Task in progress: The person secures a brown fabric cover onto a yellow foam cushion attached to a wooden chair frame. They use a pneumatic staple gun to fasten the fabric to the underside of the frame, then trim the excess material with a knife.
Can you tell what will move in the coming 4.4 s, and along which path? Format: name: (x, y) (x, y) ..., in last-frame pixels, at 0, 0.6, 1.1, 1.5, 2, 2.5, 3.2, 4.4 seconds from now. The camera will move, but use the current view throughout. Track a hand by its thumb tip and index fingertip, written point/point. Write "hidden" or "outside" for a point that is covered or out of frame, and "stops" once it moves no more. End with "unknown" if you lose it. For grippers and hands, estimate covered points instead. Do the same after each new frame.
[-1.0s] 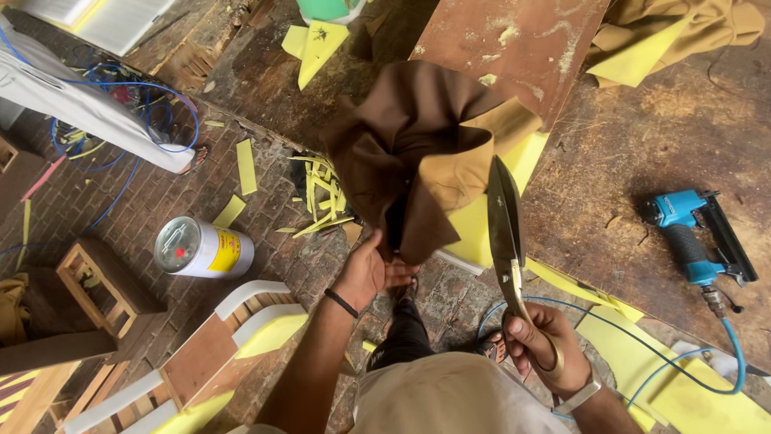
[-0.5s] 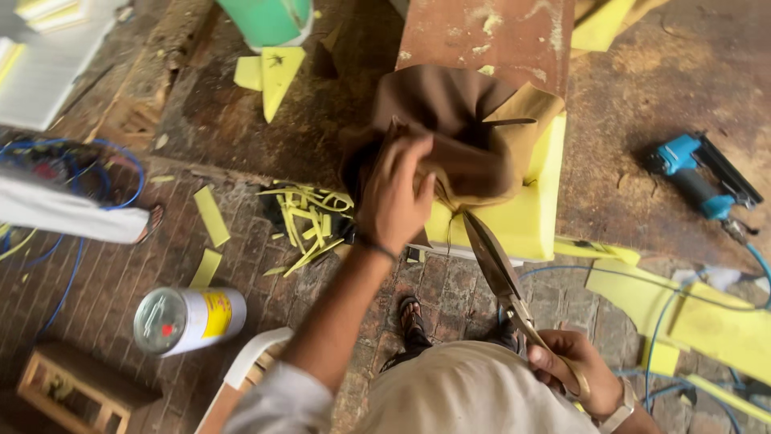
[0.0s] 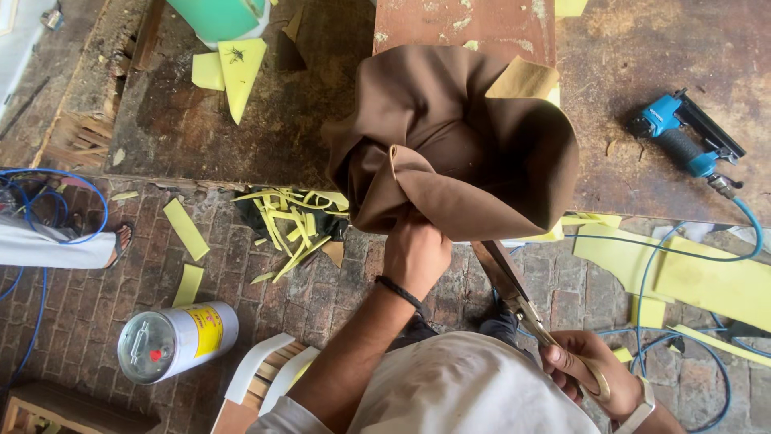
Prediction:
brown fabric cover: (455, 142) (465, 144) (482, 143) (519, 141) (487, 150) (487, 150) (487, 150) (429, 136)
large metal scissors: (528, 313) (520, 308) (548, 265) (510, 238) (413, 234) (379, 226) (314, 104) (266, 99)
left hand: (454, 229)/(446, 222) (418, 277)/(409, 264) (382, 166)/(380, 160) (499, 296)/(502, 291) (374, 129)/(370, 131) (335, 137)/(336, 148) (312, 125)/(307, 103) (413, 171)/(402, 131)
right hand: (548, 351)/(555, 374) (540, 358)/(548, 366) (569, 353)/(563, 362) (525, 310)/(527, 326) (441, 274)/(430, 305) (367, 267)/(372, 289) (325, 184)/(324, 168) (536, 150)/(541, 146)

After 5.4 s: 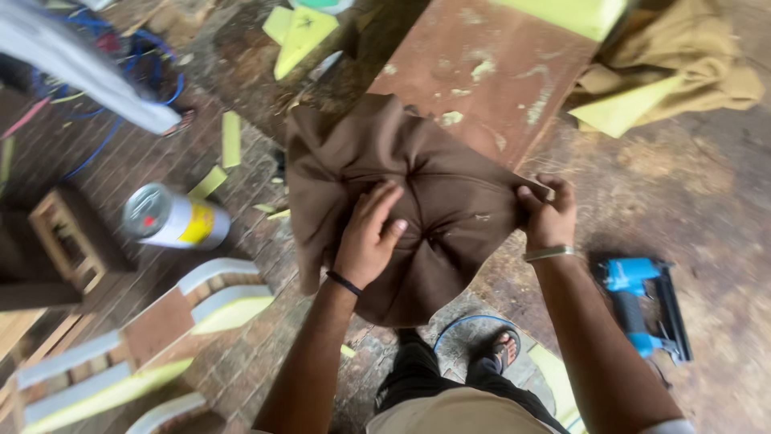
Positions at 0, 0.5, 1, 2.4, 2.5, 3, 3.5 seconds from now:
brown fabric cover: (404, 207) (401, 197) (407, 193) (404, 181) (404, 179) (410, 184) (404, 176)
blue pneumatic staple gun: (641, 304) (641, 304) (641, 304) (641, 285) (635, 284) (543, 296) (497, 287)
left hand: (411, 218)/(401, 182) (412, 318)/(422, 299) (444, 239)/(451, 222) (451, 246)/(425, 180) stops
right hand: (528, 176)/(549, 163) (452, 253)/(464, 242) (464, 250)/(464, 247) (593, 305)/(630, 287) (594, 307)/(632, 289) (520, 292)/(494, 282) (487, 281)/(470, 280)

